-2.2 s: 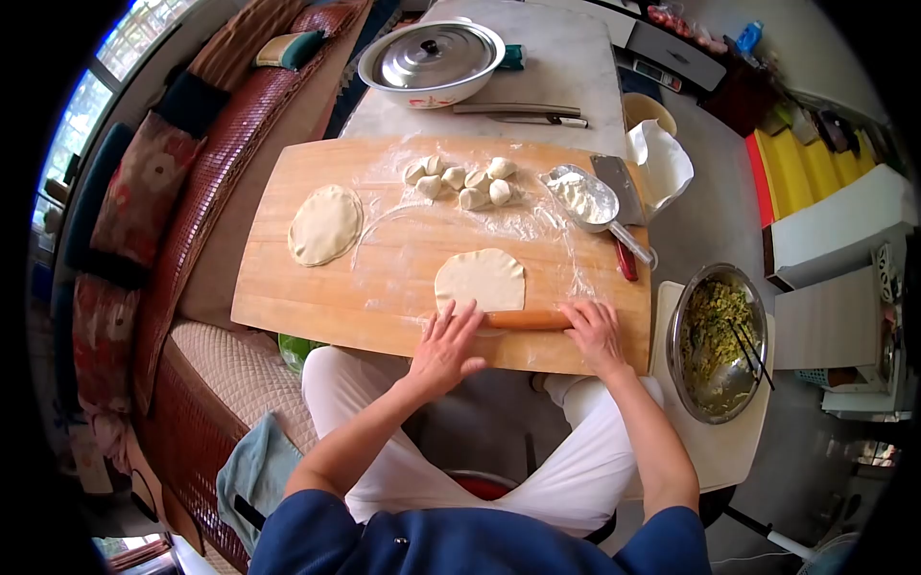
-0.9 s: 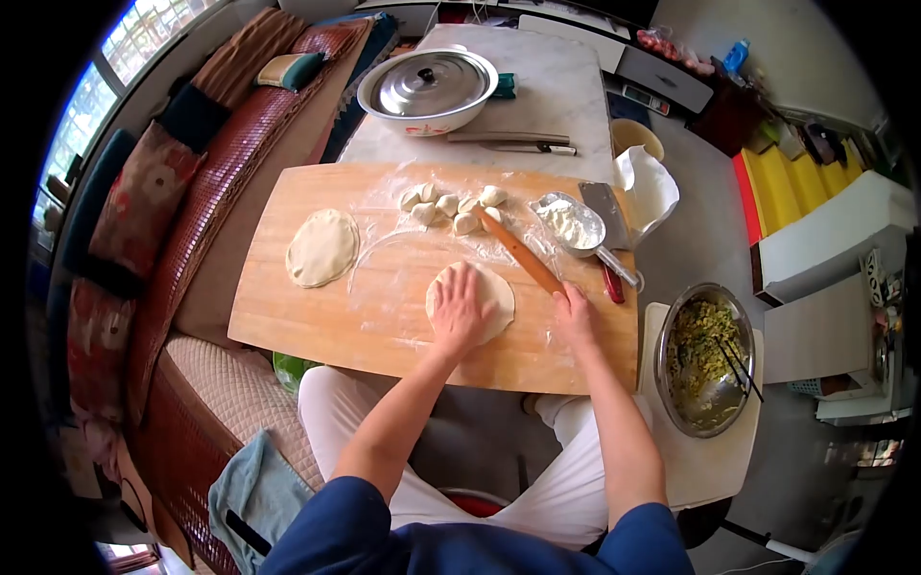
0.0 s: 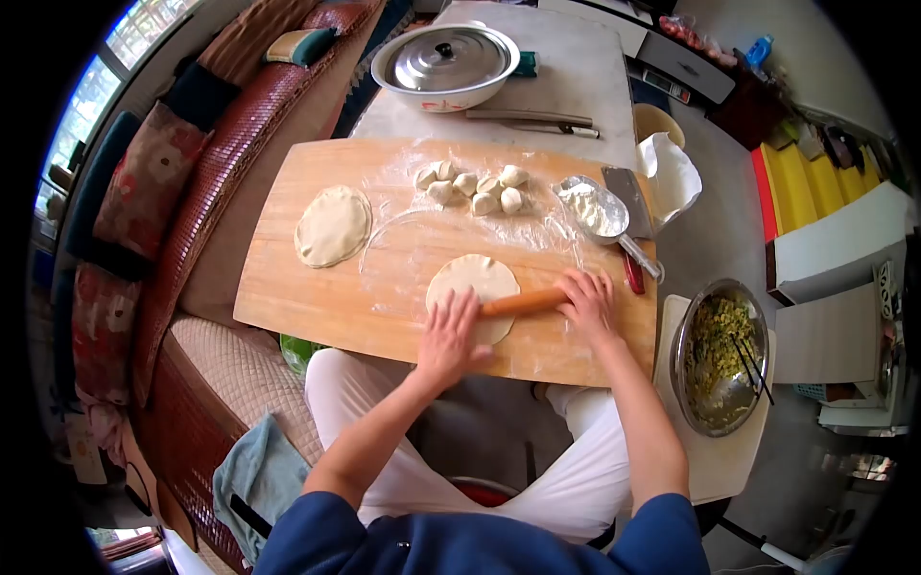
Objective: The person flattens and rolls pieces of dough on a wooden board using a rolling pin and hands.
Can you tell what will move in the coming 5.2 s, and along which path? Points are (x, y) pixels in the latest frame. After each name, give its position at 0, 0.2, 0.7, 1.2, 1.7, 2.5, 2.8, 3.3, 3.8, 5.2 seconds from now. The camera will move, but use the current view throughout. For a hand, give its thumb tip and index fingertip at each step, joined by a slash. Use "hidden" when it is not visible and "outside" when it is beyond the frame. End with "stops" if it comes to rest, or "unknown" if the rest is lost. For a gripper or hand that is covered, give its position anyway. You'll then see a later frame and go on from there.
wooden rolling pin: (518, 303) (529, 317) (536, 313) (488, 282) (557, 279) (523, 318) (552, 298) (512, 327) (515, 315) (524, 322)
large round dough wrapper: (472, 299) (476, 304) (450, 292) (444, 285) (453, 289) (471, 297) (474, 302) (464, 296) (464, 296) (474, 295)
left hand: (486, 346)/(474, 296) (476, 334)/(458, 291) (456, 305)/(445, 258) (456, 314)/(437, 270) (475, 298)/(457, 258) (492, 362)/(484, 312) (475, 304)/(450, 269) (461, 345)/(453, 299) (479, 367)/(472, 313) (461, 320)/(439, 277)
right hand: (558, 304)/(559, 285) (578, 328)/(582, 310) (582, 335)/(591, 314) (535, 277)/(531, 260) (595, 322)/(601, 298) (564, 315)/(561, 295) (598, 324)/(602, 304) (559, 337)/(562, 317) (559, 320)/(557, 298) (580, 339)/(577, 318)

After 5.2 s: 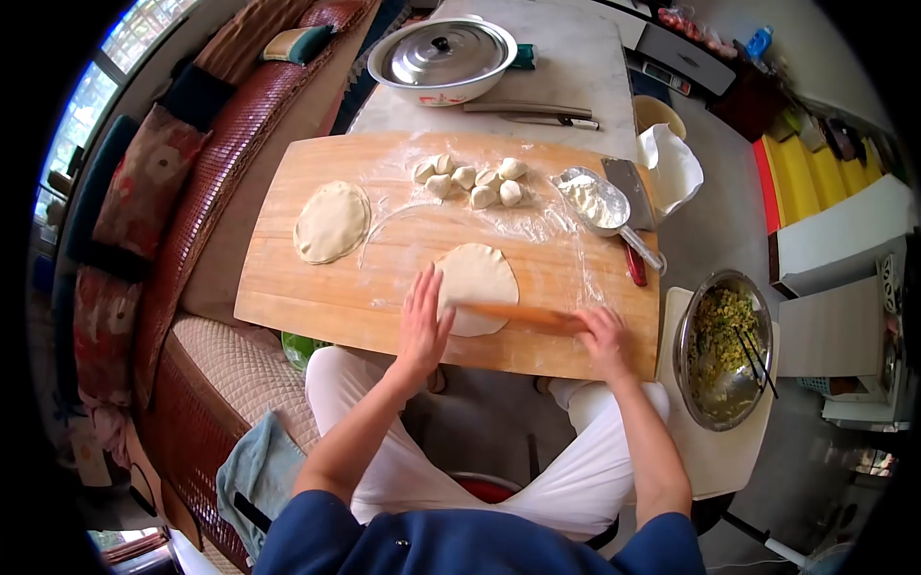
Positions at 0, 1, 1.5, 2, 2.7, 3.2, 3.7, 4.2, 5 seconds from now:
wooden rolling pin: (525, 315) (533, 312) (577, 272) (520, 262) (565, 240) stops
large round dough wrapper: (473, 289) (478, 290) (485, 297) (475, 299) (476, 295) (416, 245) (333, 224) stops
left hand: (461, 314)/(438, 271) (490, 368)/(483, 313) (498, 325)/(507, 280) (478, 283)/(470, 235) (454, 281)/(444, 272) (403, 219)/(395, 209) (392, 197)/(395, 168) (443, 249)/(438, 233) (465, 274)/(450, 241)
right hand: (581, 332)/(579, 311) (577, 309)/(572, 289) (615, 315)/(623, 295) (559, 280)/(559, 250) (591, 291)/(603, 274) stops

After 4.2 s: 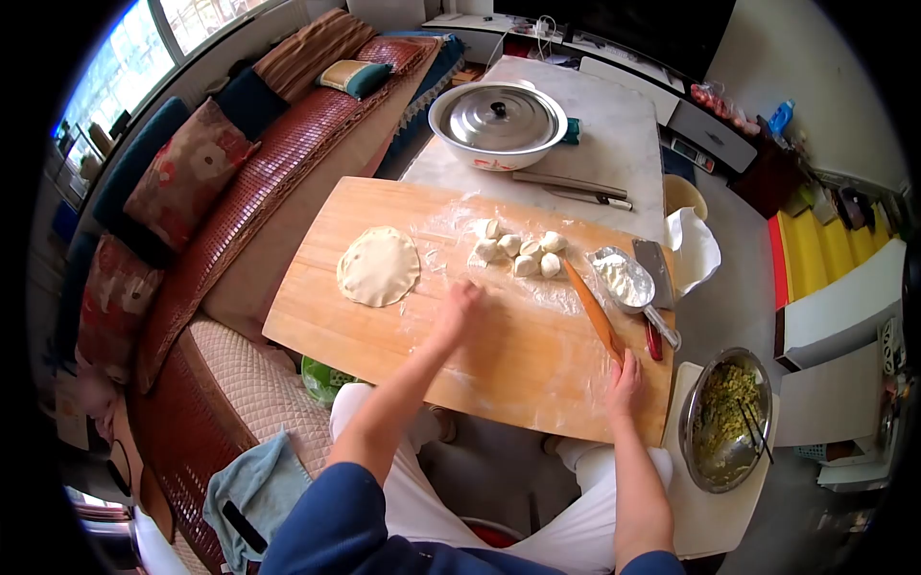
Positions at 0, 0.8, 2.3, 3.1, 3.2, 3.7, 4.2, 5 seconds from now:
small piece of dough: (473, 234) (473, 234) (488, 328) (503, 343) (505, 345) (516, 355) (525, 342) (539, 321)
left hand: (483, 309)/(481, 294) (503, 336)/(493, 303) (482, 327)/(477, 309) (591, 319)/(590, 289) (564, 344)/(572, 314) (530, 353)/(526, 323) (557, 349)/(553, 316) (540, 320)/(538, 304)

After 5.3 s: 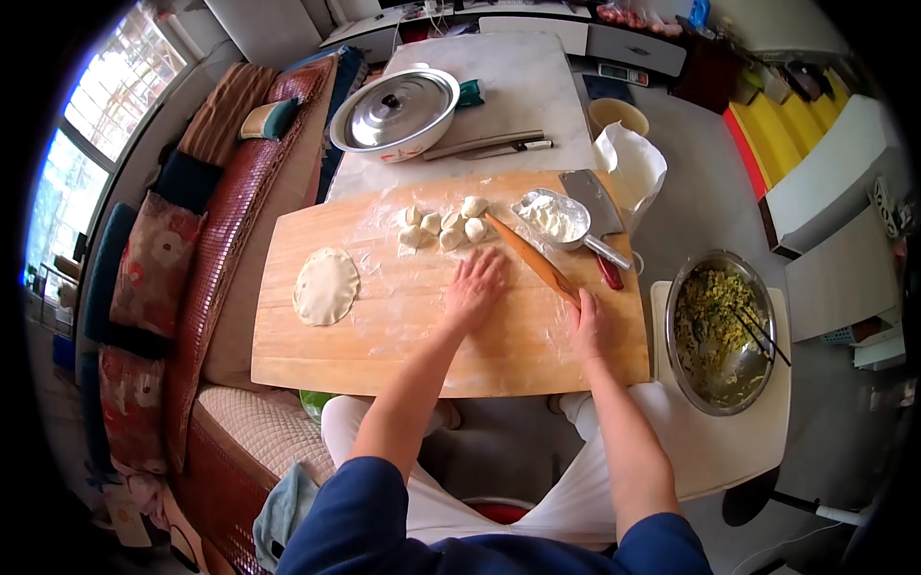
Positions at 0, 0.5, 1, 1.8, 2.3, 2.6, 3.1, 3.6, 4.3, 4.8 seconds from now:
wooden rolling pin: (537, 262) (527, 275) (506, 314) (495, 300) (493, 302) (493, 335) (490, 332) (488, 325) (508, 333) (510, 333)
small piece of dough: (485, 303) (495, 329) stops
left hand: (502, 281)/(496, 253) (487, 338)/(478, 299) (477, 329)/(457, 283) (467, 307)/(435, 271) (465, 309)/(433, 273) (469, 370)/(444, 323) (466, 356)/(438, 312) (461, 341)/(431, 300) (478, 365)/(456, 318) (483, 374)/(460, 326)
right hand: (567, 303)/(581, 289) (566, 312)/(575, 295) (548, 319)/(546, 300) (535, 303)/(529, 286) (531, 303)/(527, 285) (537, 334)/(530, 315) (535, 328)/(528, 311) (531, 321)/(526, 304) (553, 332)/(548, 314) (551, 327)/(546, 311)

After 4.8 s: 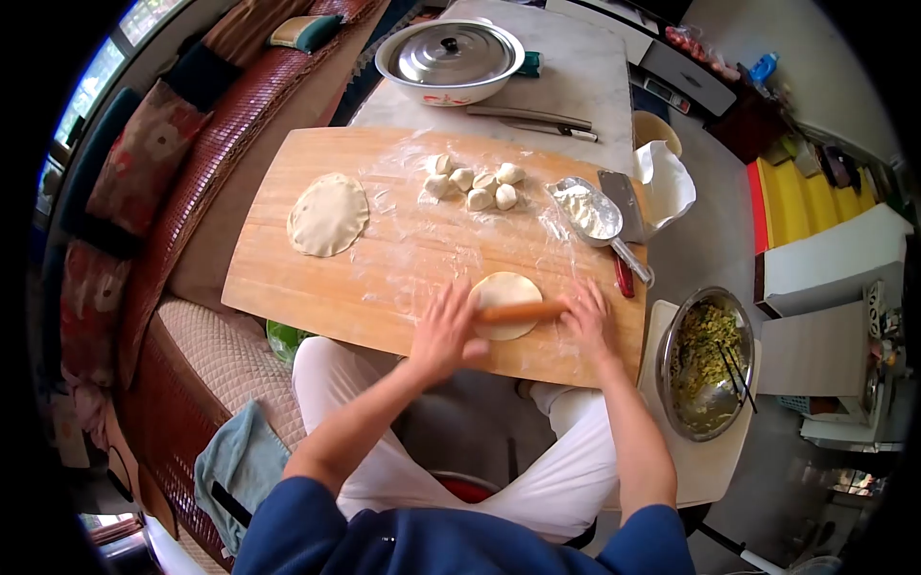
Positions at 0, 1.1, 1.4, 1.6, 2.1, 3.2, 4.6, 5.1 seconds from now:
wooden rolling pin: (520, 312) (567, 254) (598, 246) (601, 244) (602, 244) (592, 245) stops
small piece of dough: (505, 305) (498, 304) (503, 290) (581, 279) (524, 268) (468, 284) (553, 236) (506, 279)
left hand: (485, 348)/(474, 293) (481, 288)/(471, 259) (512, 284)/(507, 270) (583, 289)/(579, 278) (573, 287)/(575, 256) (467, 272)/(460, 260) (530, 230)/(522, 216) (481, 274)/(473, 262)
right hand: (559, 316)/(558, 299) (589, 304)/(600, 292) (610, 305)/(616, 297) stops

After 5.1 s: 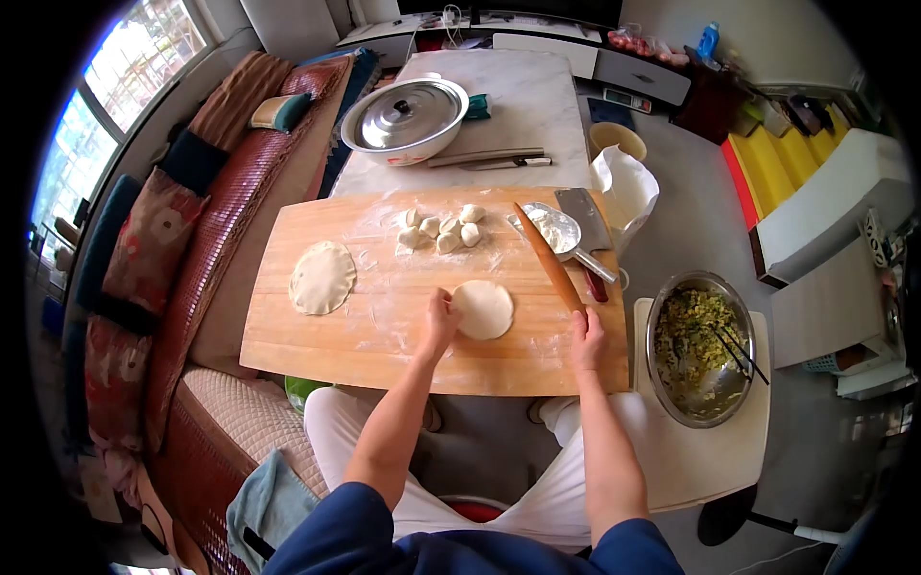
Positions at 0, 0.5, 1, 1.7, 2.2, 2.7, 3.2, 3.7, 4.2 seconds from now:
wooden rolling pin: (550, 262) (541, 267) (477, 313) (493, 336) (487, 335) (487, 348) (487, 347) (487, 340) (482, 340)
small piece of dough: (482, 309) (482, 334) (466, 331) (466, 331) (466, 331) (466, 331) (466, 331) (460, 328) (452, 327)
left hand: (460, 308)/(450, 299) (500, 346)/(498, 305) (447, 319)/(423, 284) (462, 371)/(446, 324) (453, 356)/(438, 314) (456, 380)/(437, 334) (459, 384)/(446, 337) (455, 365)/(443, 325) (454, 364)/(441, 322)
right hand: (577, 312)/(583, 307) (570, 311)/(580, 303) (519, 316)/(516, 297) (539, 336)/(532, 319) (532, 331)/(526, 315) (531, 347)/(526, 329) (531, 331)/(522, 318) stops

